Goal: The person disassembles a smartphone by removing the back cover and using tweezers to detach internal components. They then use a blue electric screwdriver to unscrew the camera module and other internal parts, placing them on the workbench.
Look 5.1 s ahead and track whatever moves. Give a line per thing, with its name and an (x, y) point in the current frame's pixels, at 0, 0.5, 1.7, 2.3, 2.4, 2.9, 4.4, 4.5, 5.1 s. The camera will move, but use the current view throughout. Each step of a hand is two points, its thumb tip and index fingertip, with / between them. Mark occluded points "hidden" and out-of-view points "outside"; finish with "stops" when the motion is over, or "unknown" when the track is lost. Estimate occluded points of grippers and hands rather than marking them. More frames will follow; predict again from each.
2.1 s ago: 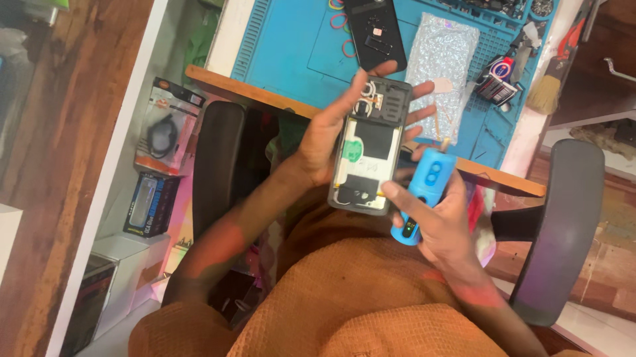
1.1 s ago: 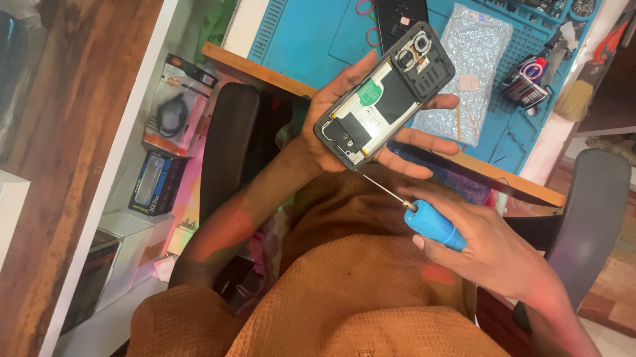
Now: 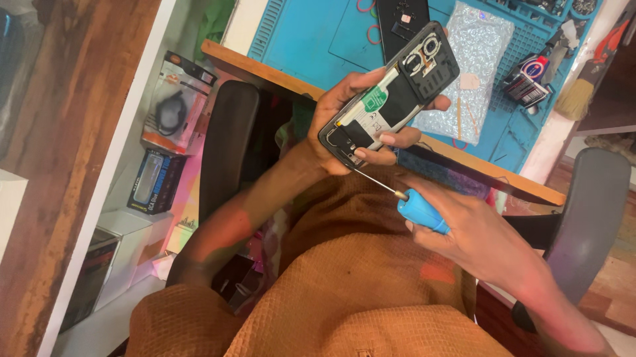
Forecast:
black smartphone with exposed internals: (390, 95) (395, 99) (394, 96) (391, 87) (385, 85) (386, 90) (389, 99) (375, 87) (341, 61)
blue electric screwdriver: (423, 213) (415, 211) (409, 214) (407, 236) (413, 227) (407, 213) (423, 201) (419, 208) (403, 236)
left hand: (375, 72)/(430, 73) (384, 81)/(434, 79) (385, 91)/(430, 74) (378, 77)/(424, 68) (373, 71)/(418, 71) (378, 76)/(413, 59) (375, 76)/(410, 44) (360, 66)/(395, 38) (332, 52)/outside
right hand: (411, 231)/(406, 183) (404, 230)/(396, 188) (396, 233)/(389, 183) (390, 254)/(374, 200) (395, 247)/(382, 192) (389, 231)/(384, 183) (398, 208)/(396, 173) (394, 216)/(388, 179) (381, 240)/(359, 203)

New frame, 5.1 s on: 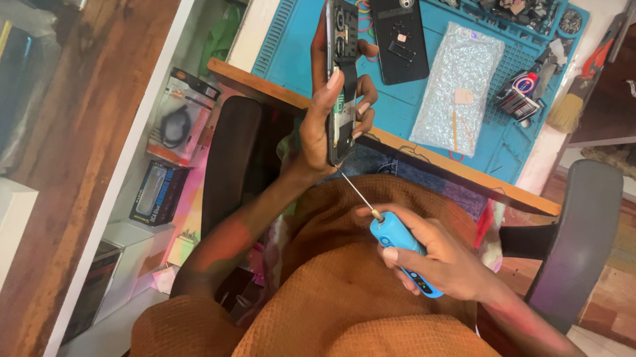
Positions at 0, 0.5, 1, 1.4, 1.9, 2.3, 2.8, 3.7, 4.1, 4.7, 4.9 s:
black smartphone with exposed internals: (343, 81) (349, 86) (349, 88) (361, 94) (352, 97) (341, 97) (362, 118) (395, 136) (405, 110) (404, 114) (405, 118)
blue electric screwdriver: (403, 248) (405, 248) (408, 241) (408, 242) (406, 247) (398, 250) (406, 245) (426, 225) (434, 196) (419, 190) (425, 182)
left hand: (334, 73)/(328, 23) (341, 85)/(333, 26) (336, 82)/(337, 31) (348, 86)/(353, 35) (328, 98)/(334, 32) (315, 94)/(349, 58) (339, 130)/(337, 50) (373, 119)/(392, 63) (396, 62)/(461, 101) (391, 69)/(454, 88) (392, 73)/(452, 90)
right hand: (381, 252)/(361, 215) (386, 253)/(363, 215) (388, 249)/(368, 213) (389, 251)/(365, 211) (388, 250)/(366, 218) (380, 251)/(357, 220) (390, 244)/(367, 217) (408, 226)/(394, 191) (419, 216)/(414, 174) (407, 206)/(404, 176) (410, 196)/(408, 165)

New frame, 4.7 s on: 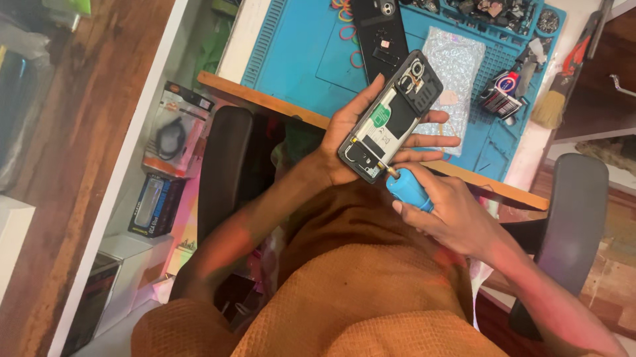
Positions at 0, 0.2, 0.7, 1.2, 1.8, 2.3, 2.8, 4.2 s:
black smartphone with exposed internals: (391, 117) (392, 121) (395, 128) (394, 125) (390, 119) (370, 93) (388, 116) (368, 95)
blue electric screwdriver: (409, 190) (415, 183) (431, 172) (415, 190) (454, 174) (433, 185) (436, 192) (445, 178)
left hand: (376, 74)/(437, 90) (377, 79)/(435, 92) (372, 78)/(437, 97) (363, 78)/(436, 96) (370, 71)/(436, 87) (366, 94)/(396, 38) (409, 121)/(425, 125) (396, 96)/(416, 101)
right hand: (398, 206)/(395, 178) (401, 197)/(399, 167) (414, 185)/(417, 155) (401, 203)/(402, 169) (429, 171)/(435, 143) (414, 195)/(410, 157) (418, 184)/(416, 155) (417, 177)/(445, 135)

